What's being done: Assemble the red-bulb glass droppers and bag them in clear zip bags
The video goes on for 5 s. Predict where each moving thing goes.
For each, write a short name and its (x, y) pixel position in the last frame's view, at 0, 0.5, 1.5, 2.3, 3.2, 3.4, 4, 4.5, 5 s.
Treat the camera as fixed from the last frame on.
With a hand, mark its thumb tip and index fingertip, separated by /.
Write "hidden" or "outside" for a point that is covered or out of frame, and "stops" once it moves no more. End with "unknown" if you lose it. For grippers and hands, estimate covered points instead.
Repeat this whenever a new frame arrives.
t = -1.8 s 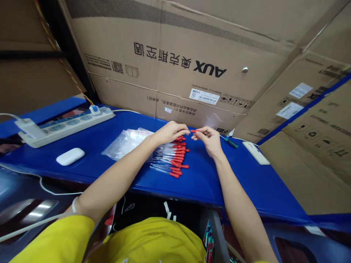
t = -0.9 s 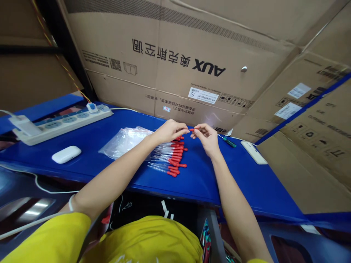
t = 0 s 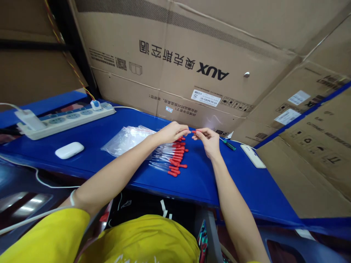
clear zip bag: (129, 140) (129, 140) (129, 140) (129, 140) (129, 140) (129, 140) (129, 140) (129, 140) (142, 145)
left hand: (190, 132)/(187, 137) (191, 133)/(187, 138) (179, 124)/(176, 129) (185, 129)/(186, 127) (152, 112)/(171, 104) (173, 129)/(188, 113) (197, 177)/(203, 142) (155, 128)/(156, 117) (143, 133)/(144, 134)
right hand: (195, 132)/(196, 132) (194, 132)/(195, 133) (183, 139)/(182, 140) (190, 134)/(189, 124) (186, 135)/(193, 116) (169, 146)/(174, 120) (189, 120)/(181, 156) (175, 142)/(173, 132) (167, 163)/(172, 158)

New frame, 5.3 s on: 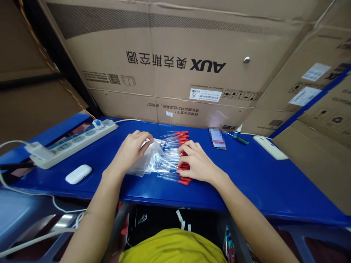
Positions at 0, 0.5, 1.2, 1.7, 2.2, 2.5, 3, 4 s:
clear zip bag: (150, 155) (155, 147) (159, 147) (170, 146) (171, 145) (172, 146) (175, 144) (170, 149)
left hand: (152, 141)/(152, 144) (150, 138)/(152, 136) (162, 147)/(166, 147) (175, 148)/(180, 147) (177, 152)/(176, 144) (176, 153)/(177, 150) (178, 152)/(173, 162) (164, 142)/(161, 154)
right hand: (177, 171)/(181, 169) (184, 158)/(183, 160) (178, 164)/(180, 163) (185, 159)/(185, 143) (182, 150)/(185, 153) (181, 152)/(183, 155) (179, 153)/(182, 156) (175, 156)/(174, 159)

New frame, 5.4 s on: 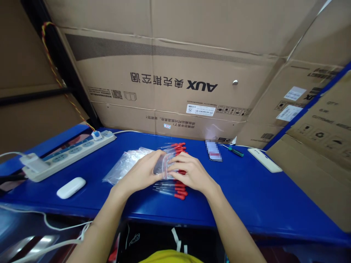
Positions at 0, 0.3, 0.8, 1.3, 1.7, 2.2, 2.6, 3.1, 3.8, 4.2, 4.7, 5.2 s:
clear zip bag: (163, 166) (165, 168) (167, 172) (166, 169) (166, 167) (171, 171) (169, 169) (169, 168) (170, 172) (169, 166) (169, 166) (170, 169)
red-bulb glass dropper: hidden hidden hidden (178, 180) (193, 166) (174, 173) (165, 173) (165, 173) hidden hidden hidden hidden
red-bulb glass dropper: hidden hidden hidden hidden hidden hidden (176, 183) (186, 178) (171, 174) hidden hidden hidden
red-bulb glass dropper: hidden hidden hidden hidden hidden hidden hidden hidden hidden (177, 174) (187, 170) (182, 168)
left hand: (170, 173)/(168, 160) (168, 178)/(167, 156) (173, 179)/(173, 160) (173, 178)/(173, 159) (172, 175)/(172, 158) (176, 179)/(178, 160) (174, 177)/(175, 159) (173, 177)/(174, 159) (178, 179)/(179, 162) (172, 172)/(173, 157) (173, 172)/(172, 155) (177, 178)/(178, 158)
right hand: (168, 173)/(166, 173) (183, 176)/(185, 177) (187, 180)/(184, 179) (188, 181)/(187, 182) (208, 168)/(208, 167) (182, 174)/(182, 176) (186, 183)/(185, 183) (199, 178)/(197, 177) (179, 176)/(175, 174) (185, 176)/(182, 175) (195, 173)/(194, 172) (189, 171)/(190, 167)

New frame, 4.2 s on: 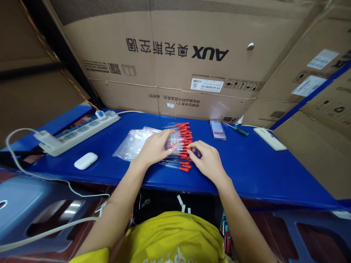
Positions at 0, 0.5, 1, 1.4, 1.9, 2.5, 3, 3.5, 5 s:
clear zip bag: (173, 142) (172, 142) (174, 145) (174, 146) (171, 141) (172, 143) (172, 143) (175, 148) (178, 148)
red-bulb glass dropper: (180, 149) (190, 145) (185, 143) (175, 147) hidden hidden hidden hidden hidden
red-bulb glass dropper: hidden hidden hidden hidden (176, 164) (186, 157) (193, 145) (176, 149) hidden
red-bulb glass dropper: hidden hidden hidden hidden (177, 166) (186, 160) (194, 166) hidden (186, 146)
left hand: (176, 148)/(176, 134) (176, 147)/(175, 132) (181, 152)/(181, 135) (181, 152)/(183, 137) (174, 146)/(175, 131) (175, 150)/(177, 131) (175, 149)/(178, 132) (177, 154)/(184, 140) (180, 155)/(185, 140)
right hand: (188, 151)/(185, 150) (198, 148)/(197, 147) (193, 146)/(193, 142) (184, 151)/(177, 147) (189, 171)/(188, 165) (201, 160)/(197, 160) (205, 149)/(203, 148) (184, 150)/(182, 151) (194, 149)/(191, 148)

